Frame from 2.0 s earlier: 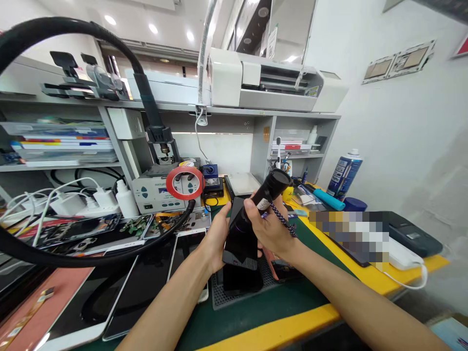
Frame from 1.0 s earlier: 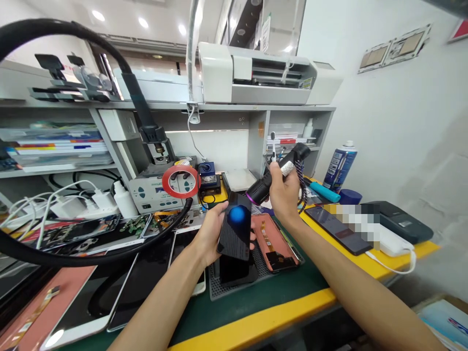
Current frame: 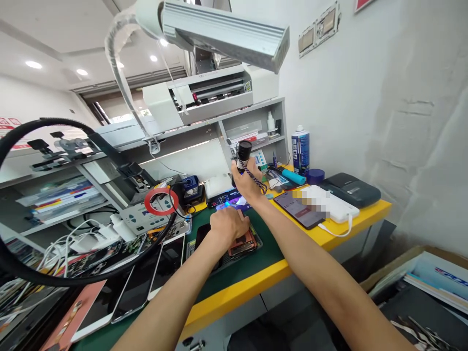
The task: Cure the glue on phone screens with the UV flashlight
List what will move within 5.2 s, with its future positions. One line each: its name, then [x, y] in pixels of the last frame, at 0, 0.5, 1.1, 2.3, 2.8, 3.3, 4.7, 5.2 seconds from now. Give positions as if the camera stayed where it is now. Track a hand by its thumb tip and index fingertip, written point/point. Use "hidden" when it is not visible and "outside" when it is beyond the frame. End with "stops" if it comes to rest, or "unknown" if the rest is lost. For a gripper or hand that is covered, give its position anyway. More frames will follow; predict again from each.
black UV flashlight: [243, 161] [240, 163] [242, 164] [235, 169] [232, 171] [230, 178] [197, 201] [194, 202]
phone screen with pink back and flex cable: [75, 314] [75, 314] [75, 314] [71, 319] [101, 295] [137, 268] [198, 215] [194, 213]
left hand: [249, 215]/[235, 216] [252, 219]/[240, 220] [233, 226]/[227, 229] [75, 327]/[64, 333] unknown
right hand: [234, 162]/[242, 163] [233, 163]/[241, 162] [230, 165]/[242, 162] [223, 173]/[234, 162] [222, 170]/[232, 167] [224, 168]/[226, 174] [187, 202]/[189, 206] [187, 200]/[188, 213]

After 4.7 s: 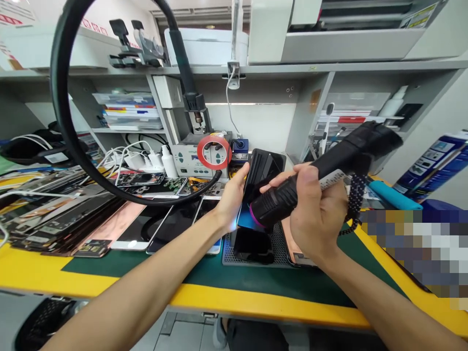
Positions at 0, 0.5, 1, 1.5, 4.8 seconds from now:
black UV flashlight: [325, 175] [329, 175] [325, 177] [323, 182] [334, 168]
phone screen with pink back and flex cable: [261, 188] [254, 186] [250, 183] [242, 183] [250, 211]
left hand: [251, 164]/[272, 166] [244, 159]/[264, 158] [241, 156]/[266, 156] [239, 155]/[267, 156] [258, 175]/[287, 187]
right hand: [307, 169]/[293, 175] [309, 165]/[292, 186] [312, 166]/[292, 186] [317, 167]/[297, 186] [361, 139]/[338, 156]

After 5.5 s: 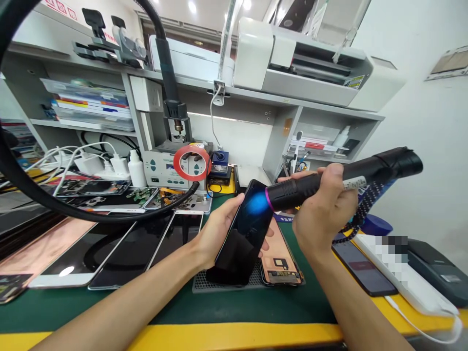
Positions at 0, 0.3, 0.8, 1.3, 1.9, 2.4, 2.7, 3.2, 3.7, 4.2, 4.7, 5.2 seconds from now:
black UV flashlight: [344, 179] [341, 181] [339, 183] [337, 183] [346, 182] [365, 183] [350, 180] [352, 179] [352, 178] [349, 176] [356, 175] [357, 176]
left hand: [245, 194]/[272, 209] [244, 195]/[269, 206] [244, 194]/[268, 206] [244, 193]/[270, 210] [244, 236]/[249, 221] [241, 190]/[270, 221] [247, 194]/[272, 235] [251, 200]/[276, 244] [250, 203]/[276, 245] [248, 204]/[275, 244] [253, 205]/[278, 241] [253, 202]/[277, 234]
right hand: [338, 163]/[324, 173] [334, 165]/[318, 174] [326, 169]/[307, 179] [327, 168]/[300, 181] [336, 167]/[320, 174] [355, 168]/[327, 175] [350, 161]/[326, 170] [350, 160]/[326, 169] [362, 157]/[332, 168] [359, 156]/[329, 166] [361, 155]/[331, 165] [353, 161]/[320, 171]

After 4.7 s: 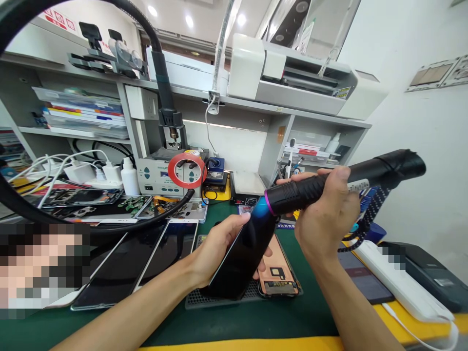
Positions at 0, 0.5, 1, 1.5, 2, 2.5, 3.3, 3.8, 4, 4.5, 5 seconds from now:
black UV flashlight: [345, 183] [346, 185] [331, 188] [318, 191] [302, 200] [278, 217] [286, 208] [323, 184] [340, 178] stops
phone screen with pink back and flex cable: [245, 249] [243, 250] [240, 253] [236, 253] [238, 243] [235, 219] [224, 213] [230, 218] [236, 221] [265, 257] [268, 259]
left hand: [248, 213]/[274, 251] [248, 210]/[272, 243] [244, 212]/[268, 245] [240, 211]/[268, 237] [238, 208]/[264, 229] [231, 203]/[247, 216] [214, 191]/[232, 202] [233, 194]/[244, 209] [246, 204]/[241, 213] [288, 240]/[263, 222] [294, 244]/[268, 236]
right hand: [349, 165]/[322, 173] [341, 170]/[311, 179] [323, 173]/[302, 179] [312, 178]/[295, 181] [295, 189]/[282, 190] [269, 209]/[261, 206] [274, 199]/[268, 201] [320, 168]/[307, 177] [349, 161]/[333, 168] stops

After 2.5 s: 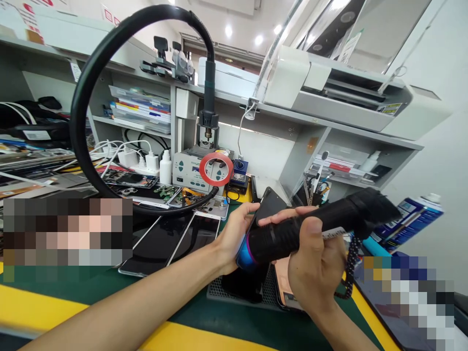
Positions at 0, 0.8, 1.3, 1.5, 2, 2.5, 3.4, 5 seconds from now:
black UV flashlight: [319, 228] [329, 221] [368, 204] [386, 201] [383, 199] [381, 201] [343, 196] [334, 197]
phone screen with pink back and flex cable: [262, 222] [251, 214] [256, 220] [261, 225] [284, 268] [286, 271] [299, 280] [299, 280]
phone screen with pale copper back: hidden hidden hidden hidden [105, 239] [105, 239] [72, 237] [185, 250]
left hand: [260, 206]/[277, 222] [245, 192]/[263, 206] [264, 198]/[272, 215] [276, 209]/[266, 218] [312, 256]/[285, 232] [317, 262]/[289, 247] [45, 253]/[52, 249] [160, 244]/[201, 241]
right hand: [311, 219]/[299, 214] [317, 209]/[306, 211] [370, 187]/[348, 193] [401, 184]/[376, 189] [400, 187]/[371, 189] [396, 186]/[371, 191] [333, 186]/[326, 197] [333, 185]/[321, 192]

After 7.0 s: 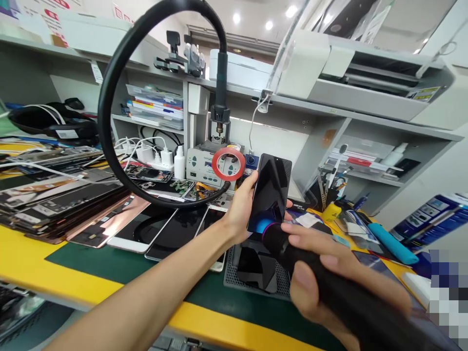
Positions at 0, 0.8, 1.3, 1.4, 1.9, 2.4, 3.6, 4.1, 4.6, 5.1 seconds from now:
black UV flashlight: [336, 294] [283, 275] [278, 275] [279, 275] [280, 266] [288, 264] [288, 263] [289, 265] [295, 263] [310, 263]
phone screen with pale copper back: [270, 194] [266, 194] [270, 196] [271, 198] [278, 199] [275, 203] [275, 207] [278, 210] [275, 213] [267, 223]
left hand: [258, 174]/[291, 193] [253, 173]/[287, 190] [256, 177]/[291, 194] [258, 179]/[292, 196] [263, 181]/[299, 201] [265, 178]/[299, 199] [263, 178]/[298, 202] [265, 179]/[299, 210] [268, 177]/[296, 197] [265, 176]/[289, 186]
right hand: [292, 260]/[319, 264] [265, 266]/[261, 268] [268, 269]/[254, 277] [268, 269]/[254, 275] [268, 264]/[255, 260] [276, 254]/[265, 253] [276, 259]/[264, 255] [273, 262]/[264, 263] [278, 254]/[270, 252] [285, 242]/[283, 241]

